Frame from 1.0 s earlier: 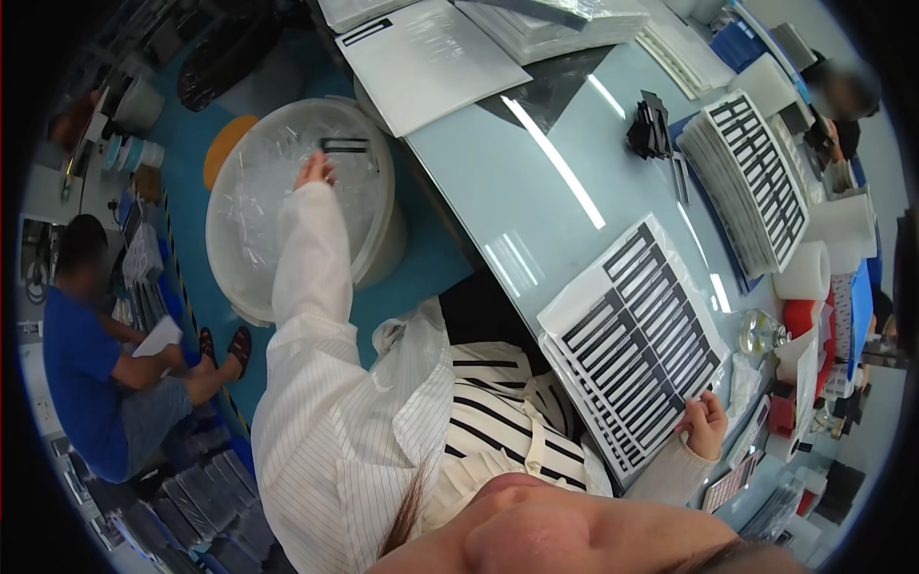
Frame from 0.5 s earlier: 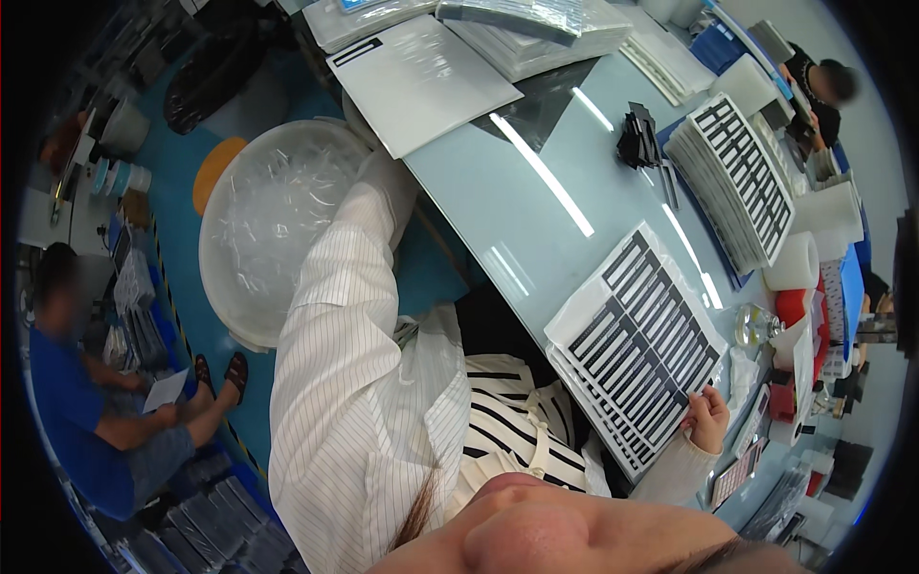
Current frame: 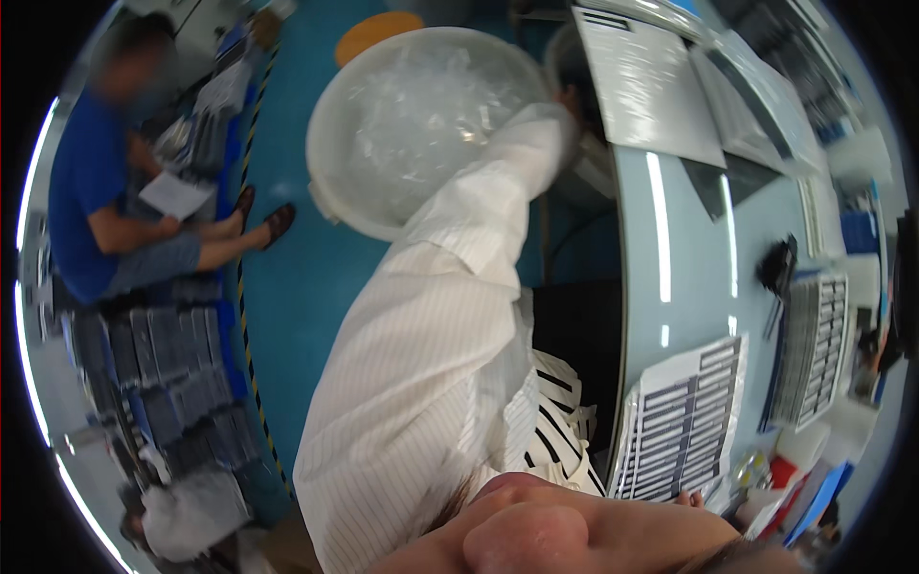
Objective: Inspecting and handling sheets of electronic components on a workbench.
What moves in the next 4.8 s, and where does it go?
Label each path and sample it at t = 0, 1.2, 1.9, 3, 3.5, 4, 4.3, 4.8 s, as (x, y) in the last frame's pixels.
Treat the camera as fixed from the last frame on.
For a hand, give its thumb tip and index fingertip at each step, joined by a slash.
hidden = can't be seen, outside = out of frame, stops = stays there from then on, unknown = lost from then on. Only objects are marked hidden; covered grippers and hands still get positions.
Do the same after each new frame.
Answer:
glossy white backing sheet: (650, 89) (650, 89) (650, 89) (652, 104) (665, 192) (683, 291) (684, 294) (692, 281)
black U-shaped strip: (605, 20) (605, 20) hidden (615, 31) (645, 84) (726, 184) (730, 197) (734, 189)

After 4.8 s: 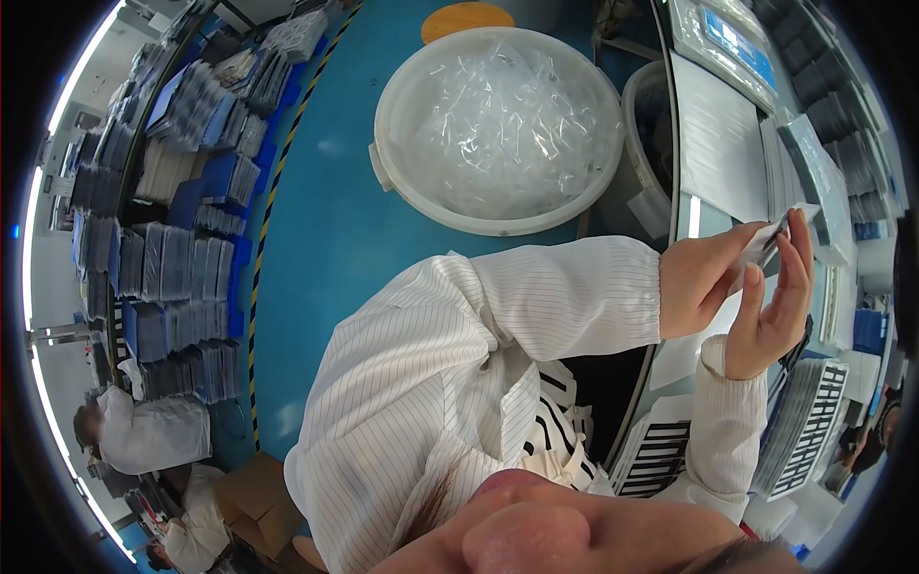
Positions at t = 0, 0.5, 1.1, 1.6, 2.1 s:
glossy white backing sheet: (714, 319) (719, 309) (708, 196) (726, 178) (713, 154)
black U-shaped strip: (775, 237) (794, 250) (830, 362) (774, 480) (713, 540)
left hand: (729, 279)/(759, 226) (722, 261)/(750, 219) (663, 133)/(651, 104) (669, 102)/(656, 77) (665, 69)/(654, 49)
right hand: (763, 259)/(788, 233) (812, 280)/(813, 267) (837, 424)/(841, 399) (774, 519)/(778, 503) (704, 573)/(714, 567)

